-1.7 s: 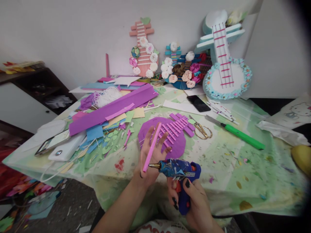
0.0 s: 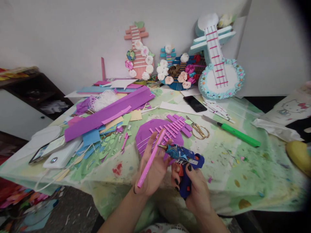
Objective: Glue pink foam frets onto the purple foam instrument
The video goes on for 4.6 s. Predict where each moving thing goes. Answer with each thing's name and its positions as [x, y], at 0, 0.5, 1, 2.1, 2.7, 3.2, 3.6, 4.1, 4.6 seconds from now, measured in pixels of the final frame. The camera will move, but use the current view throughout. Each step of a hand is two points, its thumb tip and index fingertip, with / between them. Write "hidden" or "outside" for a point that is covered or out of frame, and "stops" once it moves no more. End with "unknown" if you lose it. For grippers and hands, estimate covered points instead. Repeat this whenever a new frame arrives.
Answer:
blue hot glue gun: [188, 161] [196, 166] [257, 146] [251, 151] stops
pink foam fret strip: [152, 159] [146, 156] [149, 144] [150, 147] [151, 147] [152, 147] [152, 147] [153, 148] [154, 149]
left hand: [136, 189]/[155, 132] [131, 185]/[146, 130] [160, 161]/[132, 130] [159, 163]/[137, 133] unknown
right hand: [186, 165]/[178, 171] [194, 171]/[184, 176] [245, 152]/[255, 150] [175, 154]/[178, 149] [178, 156]/[180, 151] stops

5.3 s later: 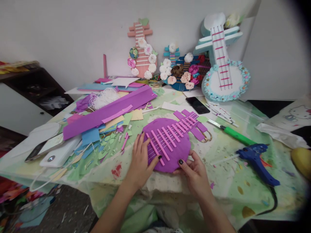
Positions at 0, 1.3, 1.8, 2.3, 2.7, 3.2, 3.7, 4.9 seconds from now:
pink foam fret strip: [155, 150] [165, 162] [168, 113] [169, 88] [170, 90] [178, 87] [177, 90] [177, 90]
purple foam instrument: [168, 139] [185, 216] [175, 74] [172, 62] [173, 61] [182, 69] [177, 75] [180, 73]
folded purple paper sheet: [111, 112] [111, 112] [111, 112] [111, 112] [111, 112] [111, 111] [118, 112] [122, 104]
flat pink foam offcut: [118, 115] [118, 115] [118, 115] [118, 115] [118, 115] [118, 115] [118, 115] [129, 100]
left hand: [157, 155]/[151, 139] [149, 164]/[145, 148] [155, 102]/[152, 98] [151, 90]/[143, 89] [164, 95]/[161, 100] [122, 94]/[121, 95] [122, 100]/[122, 100] [119, 108]/[126, 102]

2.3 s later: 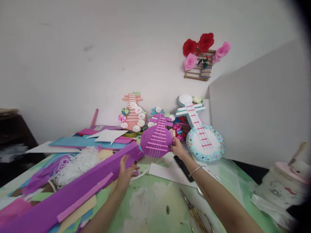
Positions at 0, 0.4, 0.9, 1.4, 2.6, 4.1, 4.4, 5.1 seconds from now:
pink foam fret strip: [156, 149] [157, 156] [165, 147] stops
purple foam instrument: [157, 138] [158, 148] [167, 141] [163, 141] [165, 145] stops
folded purple paper sheet: [83, 188] [83, 188] [79, 192] [92, 182] [99, 174] [137, 191] [134, 206] [132, 204]
flat pink foam offcut: [86, 196] [86, 196] [86, 196] [86, 196] [110, 171] hidden hidden hidden
left hand: [137, 162]/[129, 155] [150, 172]/[148, 173] [101, 171]/[100, 169] [100, 169]/[100, 167] [91, 190]/[104, 177] [99, 165]/[97, 167] [106, 191]/[107, 195] [104, 195]/[108, 195]
right hand: [167, 140]/[166, 138] [172, 152]/[171, 144] [176, 141]/[177, 139] [176, 141]/[178, 138] [139, 145]/[139, 143] [205, 158]/[205, 162] [193, 190]/[183, 185] [191, 190]/[185, 186]

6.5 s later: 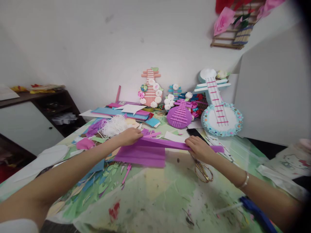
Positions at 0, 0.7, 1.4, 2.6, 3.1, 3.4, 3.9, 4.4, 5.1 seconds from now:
folded purple paper sheet: [155, 149] [170, 165] [161, 100] [138, 107] stops
pale yellow foam rectangle: hidden hidden hidden [125, 121] [126, 117] [127, 114] [128, 111] [141, 125] [166, 155]
stack of colored paper sheets: [121, 113] [121, 113] [121, 113] [121, 113] [118, 112] [115, 112] [111, 111] [120, 112] [120, 112]
left hand: [137, 140]/[140, 141] [141, 154]/[143, 143] [148, 161]/[147, 163] [149, 162]/[147, 164] [150, 165]/[148, 165] [149, 166]/[148, 166] [149, 167]/[148, 166] [148, 164]/[149, 166] [147, 160]/[148, 160]
right hand: [189, 149]/[186, 149] [160, 161]/[157, 150] [140, 95]/[141, 94] [128, 122]/[130, 121] unknown

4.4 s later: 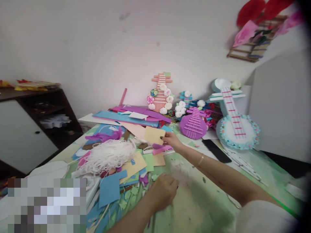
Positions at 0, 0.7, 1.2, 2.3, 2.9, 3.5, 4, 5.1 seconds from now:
pale yellow foam rectangle: [155, 135] [191, 174] stops
long peach paper strip: [136, 131] [136, 131] [136, 131] [141, 131] [135, 106] [171, 124] [284, 180] [247, 195]
bundle of white string: [108, 157] [108, 157] [108, 157] [108, 157] [108, 157] [108, 157] [108, 157] [120, 124]
left hand: [175, 188]/[175, 190] [177, 184]/[176, 184] [196, 206]/[196, 203] [146, 139]/[146, 134] [138, 103]/[136, 102] unknown
right hand: [160, 135]/[160, 136] [212, 182]/[210, 173] [199, 206]/[194, 206] [198, 200]/[188, 192] [200, 199]/[190, 190] [214, 187]/[213, 169] outside/[276, 167] [249, 192]/[236, 173]

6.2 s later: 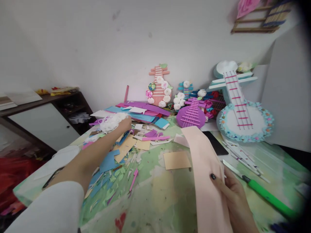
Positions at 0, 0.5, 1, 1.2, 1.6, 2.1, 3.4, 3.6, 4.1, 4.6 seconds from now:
long peach paper strip: [208, 176] [207, 176] [207, 176] [207, 177] [205, 178] [206, 182] stops
flat pink foam offcut: [155, 138] [160, 138] [143, 126] [147, 128] [159, 136] stops
bunch of yellow, blue and green foam scraps: [124, 146] [123, 135] [123, 135] [123, 135] [124, 141] [125, 143] [133, 153] [134, 150] [133, 141] [122, 126]
left hand: [134, 127]/[132, 123] [157, 144]/[164, 137] [145, 133]/[148, 132] [144, 130]/[146, 127] [124, 132]/[122, 129] [127, 139]/[124, 132] [134, 155]/[129, 142] [136, 151]/[129, 137] [134, 140]/[131, 136] [121, 127]/[118, 124]

